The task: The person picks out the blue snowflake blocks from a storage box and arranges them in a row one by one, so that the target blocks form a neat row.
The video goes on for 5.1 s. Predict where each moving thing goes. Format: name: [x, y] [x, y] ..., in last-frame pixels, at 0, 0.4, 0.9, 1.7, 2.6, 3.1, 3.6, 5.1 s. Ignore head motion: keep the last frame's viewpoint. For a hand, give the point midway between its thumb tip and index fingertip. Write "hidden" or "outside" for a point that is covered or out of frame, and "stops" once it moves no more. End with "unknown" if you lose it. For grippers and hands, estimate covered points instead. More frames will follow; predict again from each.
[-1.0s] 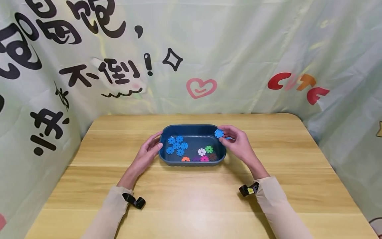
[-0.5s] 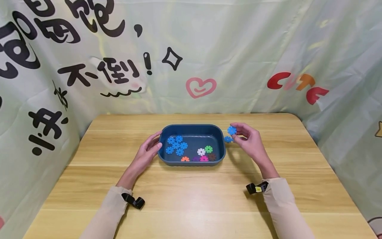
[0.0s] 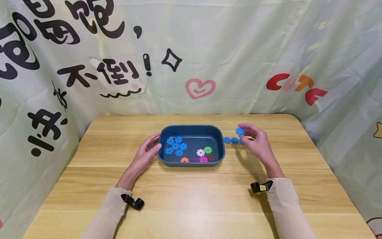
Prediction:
blue snowflake block: [240, 131] [247, 132] [252, 135] [252, 141] stops
right hand: [243, 131] [250, 132] [255, 135] [255, 141] [255, 141] [253, 136] [245, 132] [201, 142]

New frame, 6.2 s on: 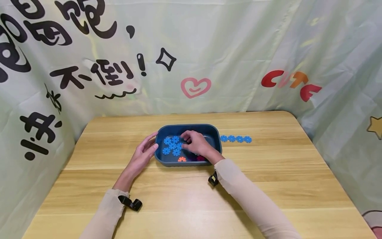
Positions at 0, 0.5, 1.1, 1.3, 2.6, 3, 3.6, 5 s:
blue snowflake block: [180, 146] [180, 146] [181, 146] [181, 145] [182, 139] [184, 137] [195, 132] [217, 130]
right hand: [183, 143] [182, 146] [184, 146] [184, 146] [186, 137] [187, 135] [197, 132] [220, 130]

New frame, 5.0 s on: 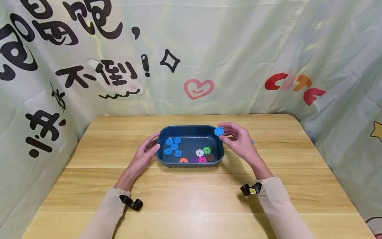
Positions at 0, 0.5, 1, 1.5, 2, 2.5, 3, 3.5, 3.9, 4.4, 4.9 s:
blue snowflake block: [219, 131] [231, 133] [240, 131] [250, 132] [256, 134] [259, 138] [258, 141] stops
right hand: [223, 132] [234, 133] [243, 132] [253, 133] [260, 134] [264, 139] [263, 142] [262, 142] [262, 141] [260, 135] [252, 130]

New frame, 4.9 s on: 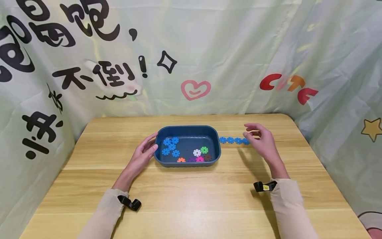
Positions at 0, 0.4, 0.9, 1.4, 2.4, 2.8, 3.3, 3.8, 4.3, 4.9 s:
blue snowflake block: [175, 153] [175, 153] [175, 153] [175, 153] [175, 153] [175, 153] [176, 154] [177, 150] [179, 145] [186, 141]
right hand: [248, 129] [234, 131] [217, 139] [199, 145] [180, 149] [179, 152] [179, 153] [181, 149] [182, 144] [188, 141]

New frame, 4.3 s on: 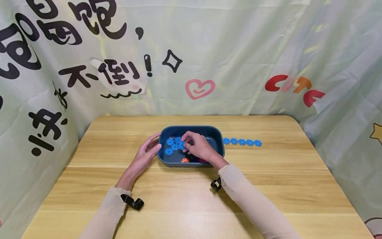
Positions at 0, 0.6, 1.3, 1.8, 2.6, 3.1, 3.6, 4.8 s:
blue snowflake block: [183, 145] [190, 141] [194, 140] [201, 137] [214, 138] [221, 138] [229, 136] [245, 133]
right hand: [186, 144] [192, 141] [196, 141] [203, 138] [217, 139] [224, 139] [232, 136] [248, 134]

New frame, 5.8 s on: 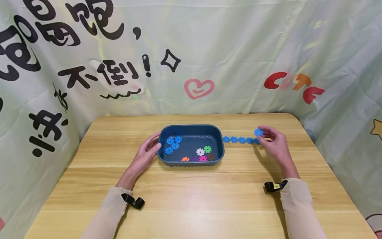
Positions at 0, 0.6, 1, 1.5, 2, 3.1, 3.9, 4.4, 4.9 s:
blue snowflake block: [259, 132] [265, 134] [267, 136] [267, 140] stops
right hand: [262, 132] [268, 134] [271, 136] [272, 141] [271, 142] [269, 134] [253, 129] [237, 133] [221, 139]

